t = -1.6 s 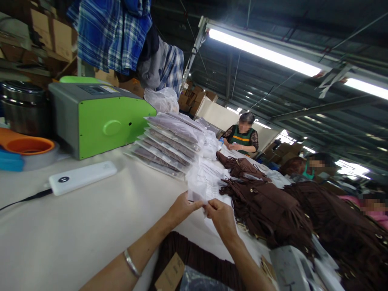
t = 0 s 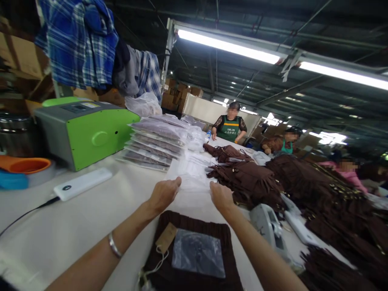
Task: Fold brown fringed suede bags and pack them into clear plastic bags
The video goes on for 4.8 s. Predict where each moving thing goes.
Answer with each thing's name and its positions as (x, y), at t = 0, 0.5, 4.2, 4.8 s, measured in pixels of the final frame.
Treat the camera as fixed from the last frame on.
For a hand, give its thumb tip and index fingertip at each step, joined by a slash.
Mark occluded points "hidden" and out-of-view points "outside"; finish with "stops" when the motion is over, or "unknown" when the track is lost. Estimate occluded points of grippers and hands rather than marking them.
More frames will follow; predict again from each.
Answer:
clear plastic bag: (194, 175) (203, 185) (195, 235) (195, 228)
left hand: (174, 187)/(178, 186) (173, 175)/(170, 176) (152, 252)/(134, 266) outside
right hand: (216, 189)/(211, 189) (236, 195)/(241, 196) (240, 282)/outside (244, 278)/(249, 285)

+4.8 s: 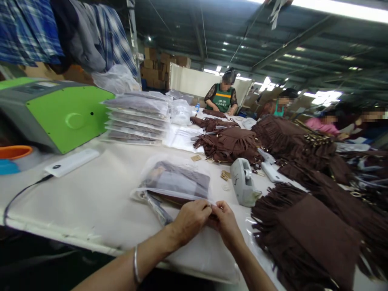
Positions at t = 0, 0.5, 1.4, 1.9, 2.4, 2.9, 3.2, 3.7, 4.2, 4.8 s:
folded brown suede bag with tag and strap: (178, 184) (178, 184) (178, 184) (178, 184) (178, 184) (179, 180) (177, 182) (180, 178) (180, 176) (177, 177)
left hand: (210, 215)/(213, 213) (202, 199)/(202, 202) unknown
right hand: (212, 204)/(217, 208) (213, 203)/(218, 209) (214, 217)/(218, 220) (158, 221)/(154, 213) (168, 193)/(165, 191) (167, 187)/(164, 187) (157, 194)/(157, 194) (162, 188)/(160, 187) (161, 190)/(157, 190) (191, 191)/(193, 178)

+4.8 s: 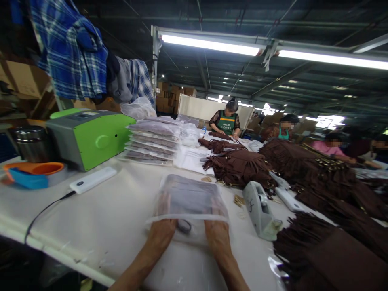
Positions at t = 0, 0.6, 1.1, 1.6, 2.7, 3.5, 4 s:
clear plastic bag: (190, 202) (190, 220) (190, 218) (187, 224) (185, 230) (185, 229) (188, 234)
folded brown suede bag with tag and strap: (190, 199) (190, 213) (189, 211) (188, 210) hidden (188, 212) (193, 220)
left hand: (176, 214)/(177, 198) (179, 241)/(186, 236) (173, 241)/(181, 231) outside/(150, 277) (130, 286)/(135, 287) (136, 260)/(141, 246) (127, 264)/(128, 269)
right hand: (206, 215)/(207, 201) (207, 241)/(203, 227) (207, 242)/(202, 240) (205, 242)/(205, 242) unknown

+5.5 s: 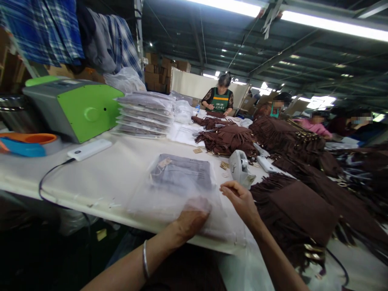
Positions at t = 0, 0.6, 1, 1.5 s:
clear plastic bag: (181, 194) (176, 190) (178, 188) (182, 185)
left hand: (205, 212)/(208, 210) (182, 227)/(186, 225) (131, 205)/(138, 203) (163, 179)/(166, 170)
right hand: (223, 190)/(222, 190) (202, 225)/(196, 204) (193, 228)/(193, 228) (180, 193)/(176, 183)

